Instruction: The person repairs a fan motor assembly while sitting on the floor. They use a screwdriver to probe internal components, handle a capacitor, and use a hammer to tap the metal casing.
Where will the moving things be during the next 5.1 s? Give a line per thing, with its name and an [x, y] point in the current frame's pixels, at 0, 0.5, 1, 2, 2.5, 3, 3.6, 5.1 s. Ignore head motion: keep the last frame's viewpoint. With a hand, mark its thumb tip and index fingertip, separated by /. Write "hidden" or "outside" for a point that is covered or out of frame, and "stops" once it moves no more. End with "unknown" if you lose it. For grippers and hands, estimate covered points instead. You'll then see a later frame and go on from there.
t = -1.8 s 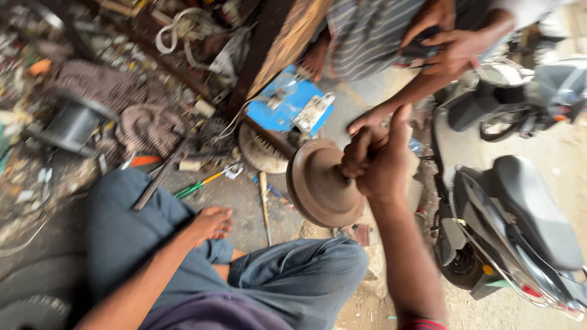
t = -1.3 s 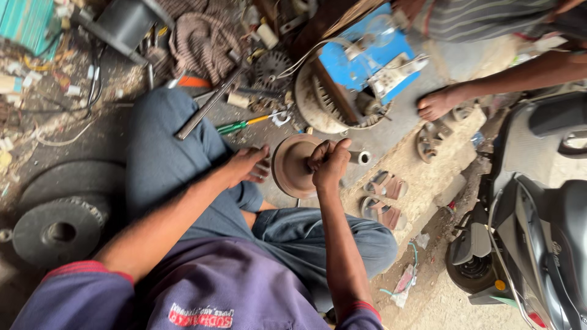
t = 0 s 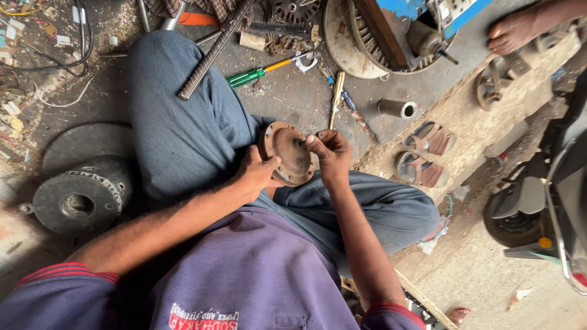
round rusty fan motor assembly: [288, 153] [297, 147] [299, 160] [288, 166] [282, 169] [287, 169] [295, 159] [321, 158]
hammer with ribbed metal handle: [216, 50] [216, 50] [216, 50] [216, 50] [216, 50] [243, 44] [196, 2] [196, 2]
left hand: [279, 158]/[271, 151] [290, 163]/[277, 145] [261, 86]/[261, 73] [305, 159]/[304, 126] [338, 204]/[342, 164] [226, 69]/[225, 53] [228, 155]/[230, 120] [331, 138]/[340, 119]
right hand: [310, 137]/[316, 134] [321, 136]/[321, 128] [323, 143]/[321, 135] [309, 157]/[311, 156] [315, 151]/[313, 151] [315, 153]/[310, 145] [363, 238]/[388, 228] [301, 272]/[305, 270]

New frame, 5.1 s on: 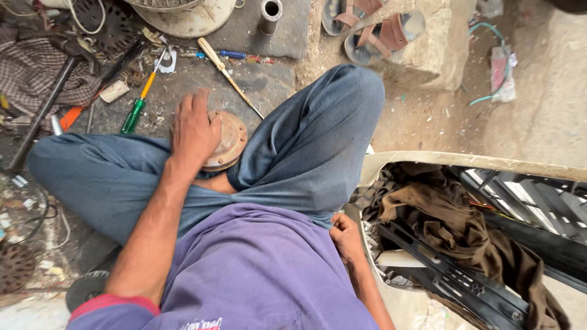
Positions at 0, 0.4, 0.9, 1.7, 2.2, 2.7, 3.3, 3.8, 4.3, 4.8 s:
round rusty fan motor assembly: [225, 141] [209, 107] [222, 99] [222, 99] [222, 99] [222, 99] [222, 99] [222, 99] [222, 99] [222, 111]
small yellow tester screwdriver: hidden hidden hidden hidden hidden hidden [355, 239] [411, 230] [171, 91] [191, 104]
left hand: [217, 119]/[207, 100] [200, 107]/[192, 103] [221, 108]/[204, 65] [326, 186]/[326, 138] [294, 168]/[287, 130] [298, 207]/[300, 190] [298, 215]/[294, 191] [249, 169]/[243, 155] [190, 98]/[191, 101] [199, 109]/[200, 107]
right hand: [326, 230]/[328, 226] [329, 231]/[333, 223] [348, 238]/[346, 241] [349, 211]/[363, 205] [357, 211]/[370, 205] [360, 211]/[371, 203] [362, 242]/[357, 239] [418, 249]/[404, 246] [248, 117]/[243, 92] [232, 87]/[233, 81]

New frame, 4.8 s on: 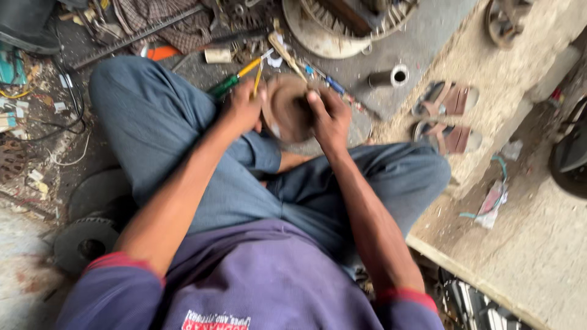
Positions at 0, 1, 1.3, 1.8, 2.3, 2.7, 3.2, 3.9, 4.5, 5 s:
round rusty fan motor assembly: [289, 108] [270, 166] [270, 169] [263, 167] [263, 180] [260, 174] [258, 174] [253, 181] [252, 180] [256, 185]
small yellow tester screwdriver: [257, 82] [260, 160] [283, 156] [228, 136] [224, 125] [255, 171] [257, 169] [254, 163] [263, 166] [264, 174]
left hand: [263, 92]/[263, 90] [269, 169]/[262, 156] [282, 157]/[273, 154] [256, 155]/[253, 145] [241, 112]/[237, 117] [241, 187]/[247, 172] [251, 182]/[252, 169] [243, 163]/[253, 160] [249, 173]/[241, 168] [249, 180]/[235, 177]
right hand: [312, 93]/[314, 88] [284, 164]/[282, 149] [281, 165]/[280, 150] [282, 164]/[278, 153] [284, 146]/[275, 153] [283, 151]/[277, 156] [281, 151]/[275, 153] [277, 156]/[272, 155] [272, 159]/[267, 159] [274, 166]/[266, 163]

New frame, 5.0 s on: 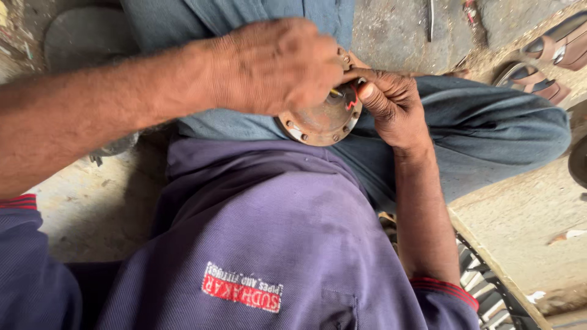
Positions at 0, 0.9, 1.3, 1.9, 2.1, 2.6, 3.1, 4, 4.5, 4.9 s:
round rusty fan motor assembly: [323, 105] [330, 86] [331, 74] [324, 111] [329, 112] [324, 110] [325, 113] [323, 108] [334, 90] [332, 86]
small yellow tester screwdriver: [335, 93] [325, 96] [343, 88] [372, 75] [380, 68] [375, 69] [376, 76] [370, 71] [330, 42] [334, 93]
left hand: [311, 95]/[294, 84] [320, 105]/[334, 92] [319, 108]/[315, 100] [362, 88]/[377, 70] [370, 84]/[373, 66] [359, 80]/[371, 66] [359, 86]/[377, 72] [358, 85]/[377, 69] [339, 55]/[346, 33] [309, 106]/[327, 81]
right hand: [363, 88]/[343, 78] [349, 98]/[359, 90] [349, 102]/[355, 92] [352, 91]/[359, 94] [358, 87]/[358, 98] [355, 88]/[361, 94] [357, 88]/[365, 84] [353, 98]/[360, 99] [365, 101]/[370, 98] [377, 74]/[372, 55]

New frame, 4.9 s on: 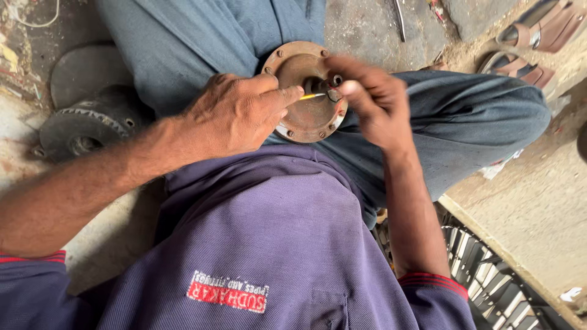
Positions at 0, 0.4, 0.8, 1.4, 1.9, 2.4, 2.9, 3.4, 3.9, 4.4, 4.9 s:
round rusty fan motor assembly: [305, 91] [293, 82] [291, 84] [293, 95] [297, 97] [304, 87] [303, 85] [295, 96] [294, 101] [291, 94] [292, 90]
small yellow tester screwdriver: [306, 96] [288, 88] [290, 93] [302, 84] [304, 92] [313, 90] [300, 89] [286, 87] [273, 93] [275, 97] [281, 95]
left hand: [285, 111]/[298, 86] [275, 102]/[285, 84] [279, 105]/[287, 86] [278, 89]/[284, 81] [285, 89]/[282, 89] [289, 99]/[303, 83] [285, 119]/[288, 106] [255, 93]/[279, 81] [268, 106]/[287, 82] [272, 108]/[283, 89] [272, 105]/[280, 89]
right hand: [344, 75]/[339, 57] [328, 76]/[327, 64] [327, 76]/[327, 64] [326, 82]/[323, 72] [329, 89]/[323, 78] [324, 99]/[332, 95] [314, 103]/[320, 99] [316, 106]/[324, 105] [312, 105]/[318, 107] [308, 112]/[320, 103] [335, 102]/[347, 71]

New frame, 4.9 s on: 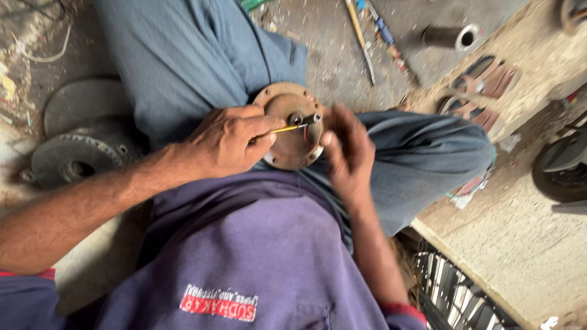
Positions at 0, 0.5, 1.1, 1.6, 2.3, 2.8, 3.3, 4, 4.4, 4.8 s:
round rusty fan motor assembly: [288, 126] [291, 121] [288, 127] [285, 131] [286, 132] [285, 135] [290, 140] [299, 122] [298, 124] [295, 125]
small yellow tester screwdriver: [279, 130] [282, 126] [297, 122] [289, 123] [297, 124] [290, 124] [292, 136] hidden hidden hidden
left hand: [271, 138]/[278, 125] [278, 137]/[281, 122] [273, 124]/[274, 122] [275, 127]/[273, 122] [276, 120]/[281, 119] [279, 131]/[280, 126] [272, 139]/[275, 135] [281, 144]/[280, 141] [280, 149]/[281, 142] [281, 154]/[279, 146]
right hand: [326, 137]/[335, 112] [317, 114]/[316, 105] [316, 121]/[314, 110] [315, 124]/[313, 112] [316, 125]/[312, 114] [319, 130]/[313, 119] [320, 137]/[310, 127] [307, 142]/[313, 135] [307, 137]/[311, 134] [305, 141]/[316, 137]

